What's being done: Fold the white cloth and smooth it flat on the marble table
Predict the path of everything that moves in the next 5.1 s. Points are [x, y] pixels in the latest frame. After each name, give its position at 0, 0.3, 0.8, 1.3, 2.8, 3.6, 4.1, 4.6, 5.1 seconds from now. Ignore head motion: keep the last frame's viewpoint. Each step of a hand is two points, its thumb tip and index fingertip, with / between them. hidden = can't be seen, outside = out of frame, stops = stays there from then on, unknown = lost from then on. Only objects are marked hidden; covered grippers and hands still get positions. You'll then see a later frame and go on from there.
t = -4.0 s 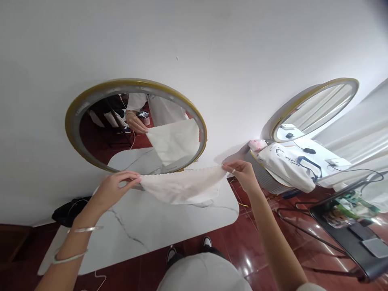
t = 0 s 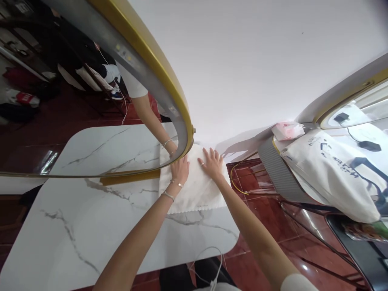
white cloth: [195, 179] [196, 199] [198, 177] [200, 221] [151, 218] [146, 221] [145, 221] [130, 223] [101, 229]
left hand: [188, 162]/[186, 153] [183, 210]/[183, 195] [188, 182]/[187, 170] [191, 235]/[190, 217] [138, 191]/[133, 178] [156, 237]/[152, 217] [154, 238]/[149, 216] [126, 229]/[123, 212] [100, 235]/[98, 218]
right hand: [200, 159]/[204, 149] [206, 201]/[211, 184] [206, 174]/[210, 160] [214, 232]/[221, 214] [152, 254]/[150, 228] [148, 199]/[150, 181] [149, 197]/[150, 182] [135, 198]/[136, 181] [107, 203]/[108, 186]

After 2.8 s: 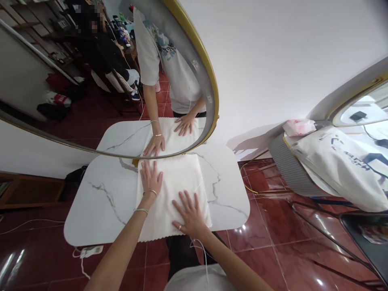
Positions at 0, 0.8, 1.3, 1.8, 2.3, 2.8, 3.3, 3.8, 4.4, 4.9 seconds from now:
white cloth: [173, 195] [168, 197] [167, 198] [155, 198] [133, 201] [133, 204] [116, 202] [121, 185] [112, 208] [125, 176]
left hand: [161, 173]/[157, 162] [176, 212]/[173, 195] [175, 212]/[171, 194] [152, 203]/[150, 189] [131, 205]/[130, 192] [132, 208]/[130, 195] [120, 183]/[118, 172] [120, 165]/[120, 156] [110, 207]/[108, 192] [122, 170]/[119, 159]
right hand: [174, 223]/[173, 201] [169, 180]/[171, 166] [170, 179]/[170, 167] [158, 180]/[160, 165] [136, 181]/[138, 167] [138, 183]/[140, 168] [124, 180]/[127, 167] [126, 161]/[132, 156] [121, 213]/[121, 196] [132, 161]/[141, 156]

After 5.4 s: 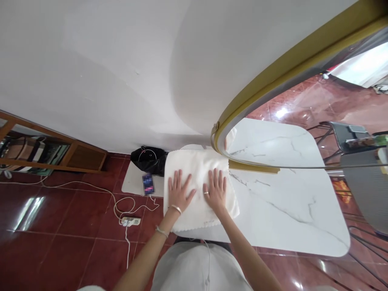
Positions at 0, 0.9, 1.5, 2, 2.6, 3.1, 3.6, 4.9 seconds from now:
white cloth: [198, 188] [203, 207] [212, 202] [219, 203] [231, 204] [271, 210] hidden outside
left hand: [194, 189]/[191, 175] [196, 217]/[193, 202] [202, 205]/[204, 192] [209, 205]/[212, 193] [209, 174]/[203, 174] [307, 235]/[291, 234] unknown
right hand: [206, 184]/[211, 171] [208, 210]/[210, 195] [214, 202]/[221, 191] [223, 203]/[228, 191] [235, 209]/[235, 195] [239, 213]/[240, 203] unknown

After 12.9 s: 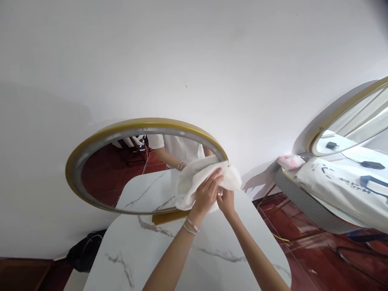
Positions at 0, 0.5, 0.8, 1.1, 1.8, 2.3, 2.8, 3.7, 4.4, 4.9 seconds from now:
white cloth: [207, 184] [214, 223] [213, 234] [212, 253] [203, 267] [199, 267] [226, 278] [257, 242] [259, 211] outside
left hand: [215, 184]/[225, 176] [191, 244]/[195, 233] [203, 256]/[200, 236] [206, 255]/[209, 247] [219, 279]/[222, 272] [224, 285]/[226, 287] [200, 287]/[203, 277] [198, 229]/[193, 227] [211, 204]/[201, 201] outside
right hand: [217, 188]/[216, 176] [233, 223]/[232, 210] [232, 237]/[223, 231] [220, 246]/[217, 235] [217, 282]/[217, 275] [224, 279]/[227, 277] [244, 264]/[250, 261] [318, 210]/[318, 206] [303, 176]/[302, 168] outside

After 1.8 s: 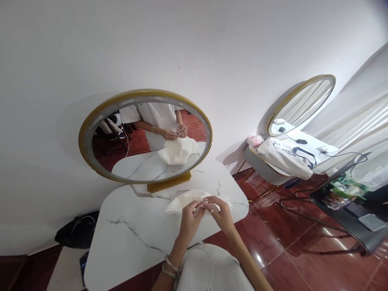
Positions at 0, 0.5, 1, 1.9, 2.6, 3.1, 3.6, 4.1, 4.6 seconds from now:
white cloth: [194, 202] [192, 203] [209, 204] [228, 176] [230, 161] [256, 199] [223, 202] [218, 197] [214, 195]
left hand: [205, 205]/[206, 204] [208, 207]/[210, 210] [192, 218]/[194, 214] [191, 174]/[187, 177] [200, 157]/[192, 159] [213, 220]/[212, 228] [194, 184]/[196, 183] [196, 184]/[190, 176] [198, 174]/[193, 170]
right hand: [204, 205]/[204, 205] [208, 203]/[210, 205] [221, 187]/[224, 188] [261, 154]/[262, 154] [256, 139]/[257, 135] [296, 184]/[291, 177] [229, 167]/[232, 166] [222, 162]/[223, 160] [202, 177]/[200, 170]

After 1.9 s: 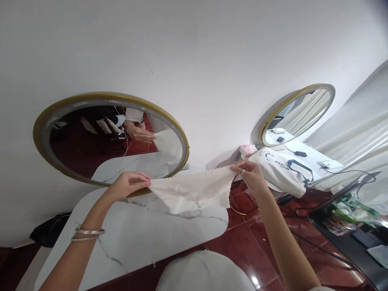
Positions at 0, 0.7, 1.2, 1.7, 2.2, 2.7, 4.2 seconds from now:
white cloth: [193, 189] [200, 173] [217, 219] [199, 215] [197, 208] [194, 206] [195, 202]
left hand: [152, 184]/[151, 186] [164, 166]/[159, 167] [160, 240]/[159, 249] [171, 192]/[175, 191] [176, 192]/[172, 183] [181, 182]/[177, 177] [189, 212]/[186, 199]
right hand: [231, 167]/[235, 167] [233, 150]/[235, 145] [267, 205]/[266, 196] [212, 177]/[216, 176] [207, 171]/[210, 169] [185, 185]/[184, 177] [204, 198]/[206, 185]

